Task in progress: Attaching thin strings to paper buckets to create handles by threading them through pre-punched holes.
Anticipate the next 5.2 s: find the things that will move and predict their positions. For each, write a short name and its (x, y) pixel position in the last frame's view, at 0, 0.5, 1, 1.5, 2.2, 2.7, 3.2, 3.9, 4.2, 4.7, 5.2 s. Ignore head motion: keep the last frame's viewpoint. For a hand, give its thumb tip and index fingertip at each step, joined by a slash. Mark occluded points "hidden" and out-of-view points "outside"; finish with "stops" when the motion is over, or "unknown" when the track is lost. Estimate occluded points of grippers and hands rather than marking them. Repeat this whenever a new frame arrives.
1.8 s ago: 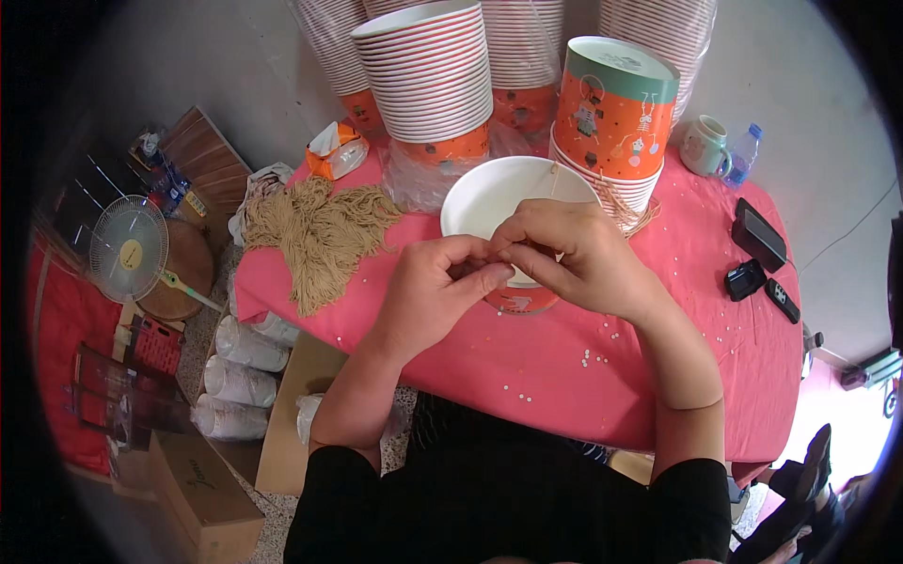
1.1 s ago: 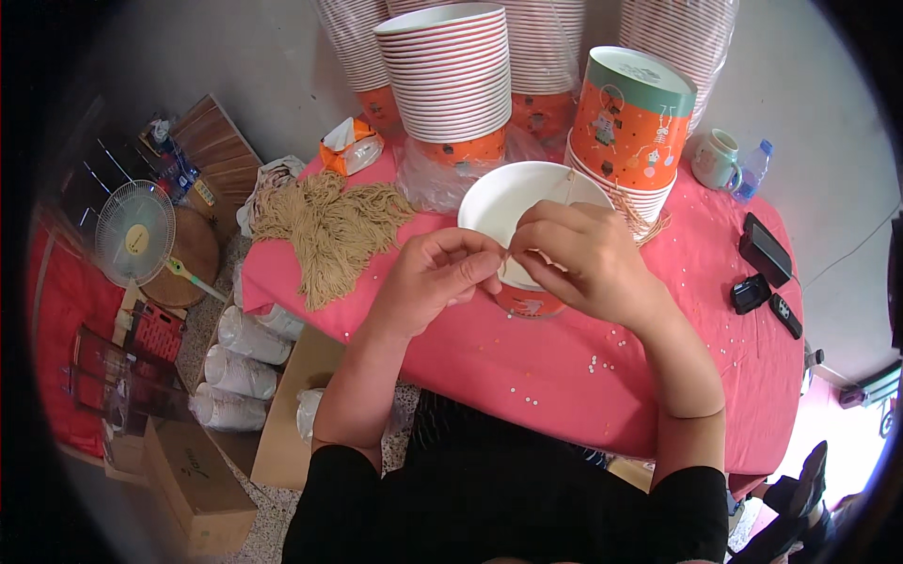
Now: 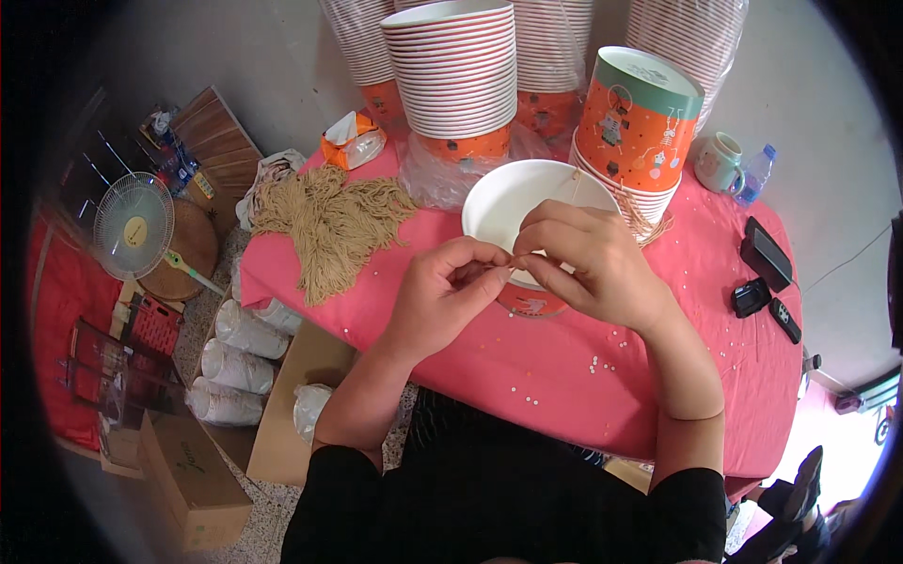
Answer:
left hand: (501, 273)/(504, 262) (494, 269)/(499, 263) (503, 279)/(505, 266) (505, 279)/(501, 273) (501, 273)/(497, 264) (480, 262)/(488, 263) (483, 260)/(493, 260) (498, 259)/(498, 253) (501, 260)/(500, 253) (500, 261)/(496, 255) (496, 268)/(497, 262)
right hand: (534, 263)/(533, 254) (552, 252)/(555, 243) (531, 262)/(532, 257) (526, 269)/(527, 263) (520, 271)/(533, 271) (515, 277)/(513, 262) (518, 269)/(521, 256) (528, 260)/(533, 247) (531, 265)/(538, 253) (543, 266)/(548, 252) (555, 254)/(557, 241)

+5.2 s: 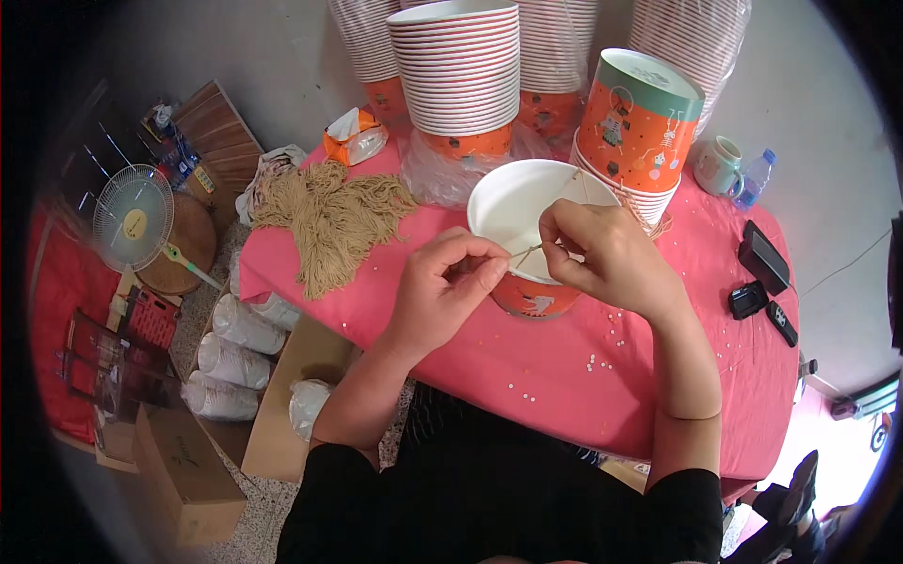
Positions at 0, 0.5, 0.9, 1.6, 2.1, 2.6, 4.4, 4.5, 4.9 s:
orange paper bucket with green base: (543, 234) (543, 234) (543, 234) (543, 234) (543, 234) (535, 248) (645, 45) (662, 52) (650, 88)
thin tan handle string: (526, 252) (537, 250) (538, 243) (553, 218) (560, 227) (551, 224) hidden hidden hidden
left hand: (498, 263)/(498, 258) (526, 258)/(523, 247) (511, 253)/(509, 249) (495, 267)/(490, 259) (479, 272)/(491, 243) (480, 268)/(472, 249) (487, 219)/(489, 214) stops
right hand: (557, 250)/(559, 237) (550, 257)/(553, 240) (551, 253)/(556, 236) (614, 188)/(617, 180) (634, 197)/(637, 188) (633, 207)/(638, 201) outside outside/(694, 21) (718, 45)/(699, 102)

